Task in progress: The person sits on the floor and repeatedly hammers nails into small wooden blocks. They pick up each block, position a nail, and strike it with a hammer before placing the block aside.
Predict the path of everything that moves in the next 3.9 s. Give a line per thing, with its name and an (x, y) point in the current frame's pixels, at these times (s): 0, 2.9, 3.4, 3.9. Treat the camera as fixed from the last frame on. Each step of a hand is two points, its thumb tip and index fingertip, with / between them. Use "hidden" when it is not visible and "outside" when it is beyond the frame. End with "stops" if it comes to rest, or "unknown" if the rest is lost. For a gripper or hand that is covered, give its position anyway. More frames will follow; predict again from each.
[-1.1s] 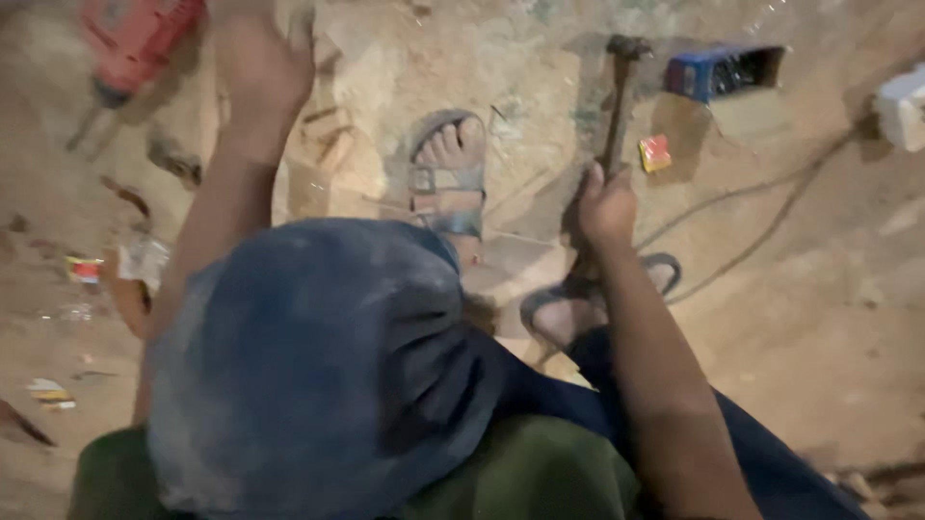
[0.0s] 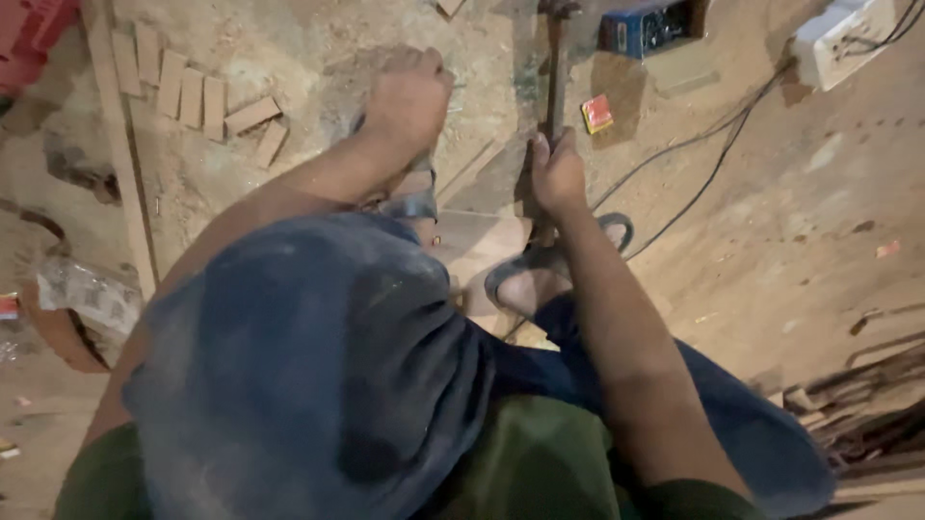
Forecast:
hammer with wooden handle: (556, 87) (496, 78) (541, 90) (544, 74)
right hand: (539, 142)/(554, 143) (508, 130)/(528, 126) (524, 143)/(538, 119) (532, 136)/(548, 131)

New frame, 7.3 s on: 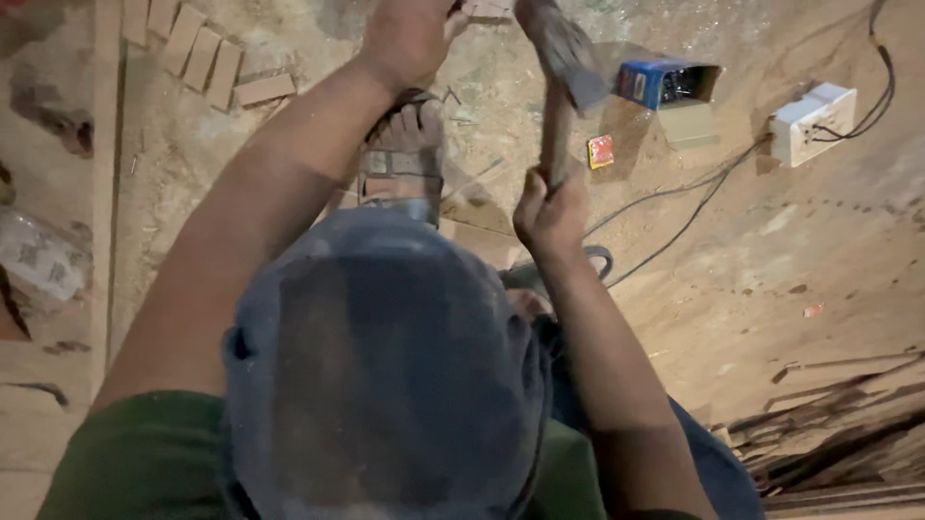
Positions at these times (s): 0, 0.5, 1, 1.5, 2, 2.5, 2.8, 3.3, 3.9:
hammer with wooden handle: (558, 113) (551, 90) (583, 120) (593, 118) (593, 126) (586, 121) stops
small wooden block: (201, 59) (201, 59) (201, 59) (225, 58) (252, 57) (433, 21) (443, 38) (513, 29) (513, 29)
small wooden block: (224, 75) (224, 75) (244, 77) (268, 78) (295, 80) (285, 81) (278, 82) stops
small wooden block: (182, 39) (182, 39) (182, 39) (182, 39) (216, 42) (204, 52) stops
left hand: (467, 22)/(458, 2) (465, 13)/outside unknown
right hand: (539, 175)/(550, 154) (530, 158)/(544, 156) (563, 173)/(575, 179) (567, 170)/(578, 172) (570, 170)/(580, 174) (564, 171)/(576, 172) stops

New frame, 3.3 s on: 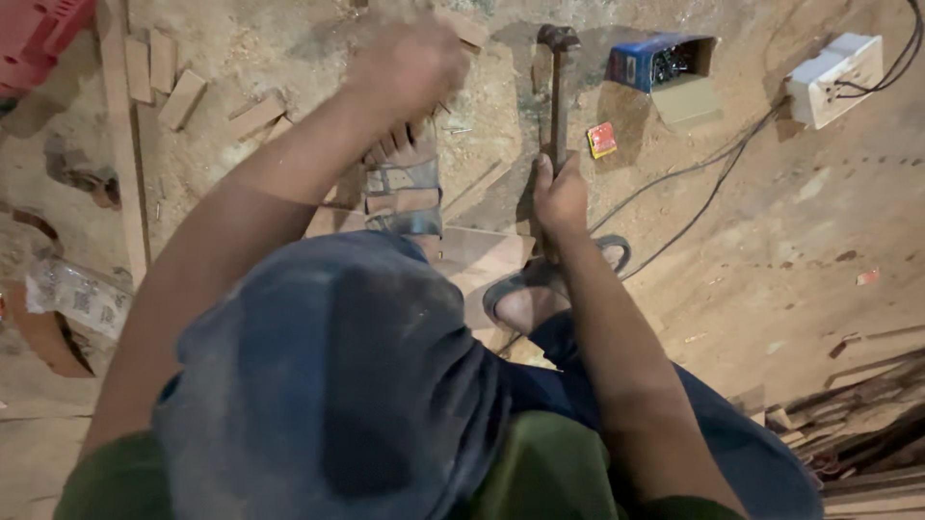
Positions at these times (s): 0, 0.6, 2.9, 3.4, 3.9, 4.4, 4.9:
hammer with wooden handle: (558, 107) (555, 104) (510, 92) (495, 99) (547, 98) (544, 101) (541, 89)
small wooden block: (461, 29) (461, 29) hidden (428, 31) (436, 21) stops
left hand: (444, 77)/(445, 65) (446, 77)/(449, 60) (432, 39)/(440, 22) (423, 21)/(413, 27) (407, 103)/(402, 99) (408, 40)/(397, 33) (409, 30)/(400, 29)
right hand: (542, 155)/(555, 153) (542, 158)/(555, 157) (509, 160)/(524, 150) (513, 163)/(525, 160) (537, 158)/(551, 158) stops

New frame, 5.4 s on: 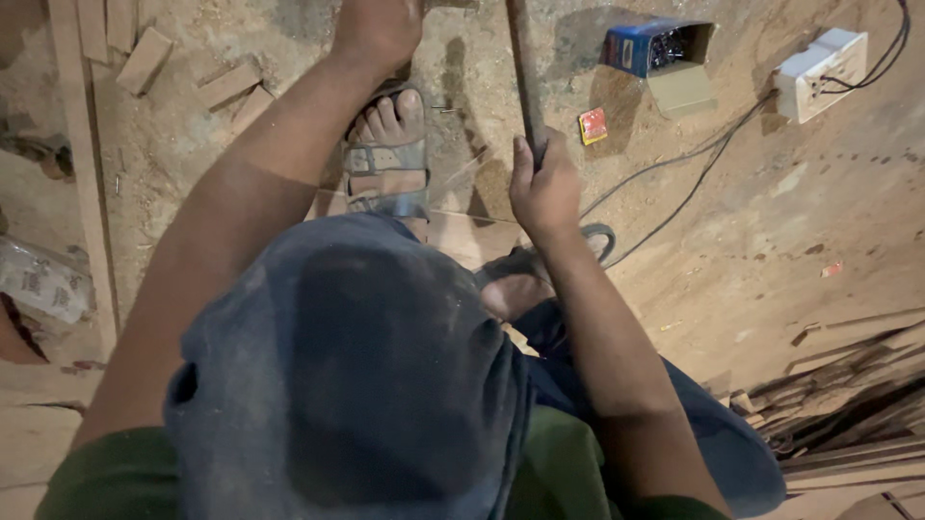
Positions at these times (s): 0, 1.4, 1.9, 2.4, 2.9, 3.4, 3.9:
hammer with wooden handle: (525, 72) (543, 109) (533, 69) (570, 109) (576, 95) stops
small wooden block: (228, 84) (228, 84) (228, 84) (231, 85) (233, 86) (473, 53) (466, 32)
small wooden block: (143, 61) (143, 61) (143, 61) (143, 61) (152, 58) (177, 95) (177, 95)
right hand: (521, 144)/(538, 133) (524, 169)/(540, 148) (520, 147)/(536, 140) (553, 167)/(569, 165) (551, 153)/(565, 147) (550, 155)/(565, 153) (547, 157)/(561, 155)

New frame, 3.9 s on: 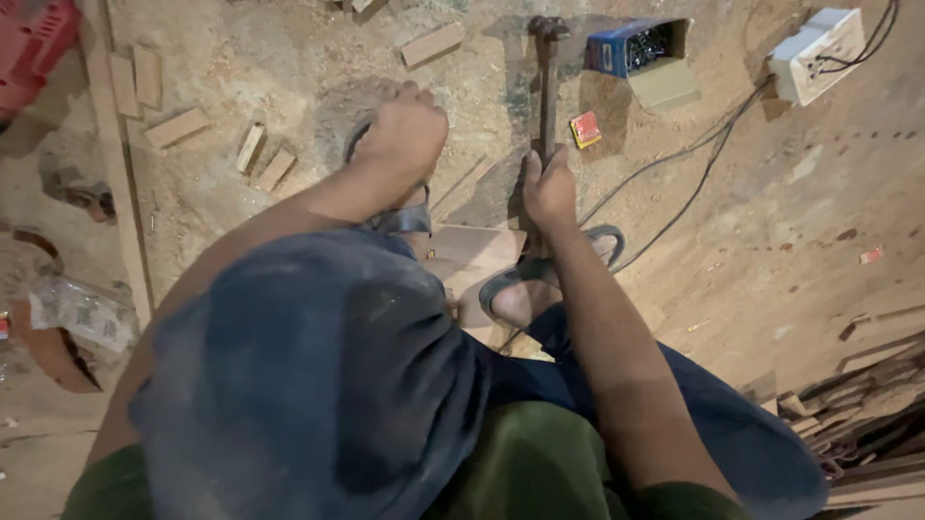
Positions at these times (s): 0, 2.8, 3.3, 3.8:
hammer with wooden handle: (548, 95) (498, 102) (574, 197) (543, 109)
right hand: (533, 154)/(547, 151) (509, 160)/(527, 153) (536, 190)/(543, 174) (532, 169)/(546, 164)

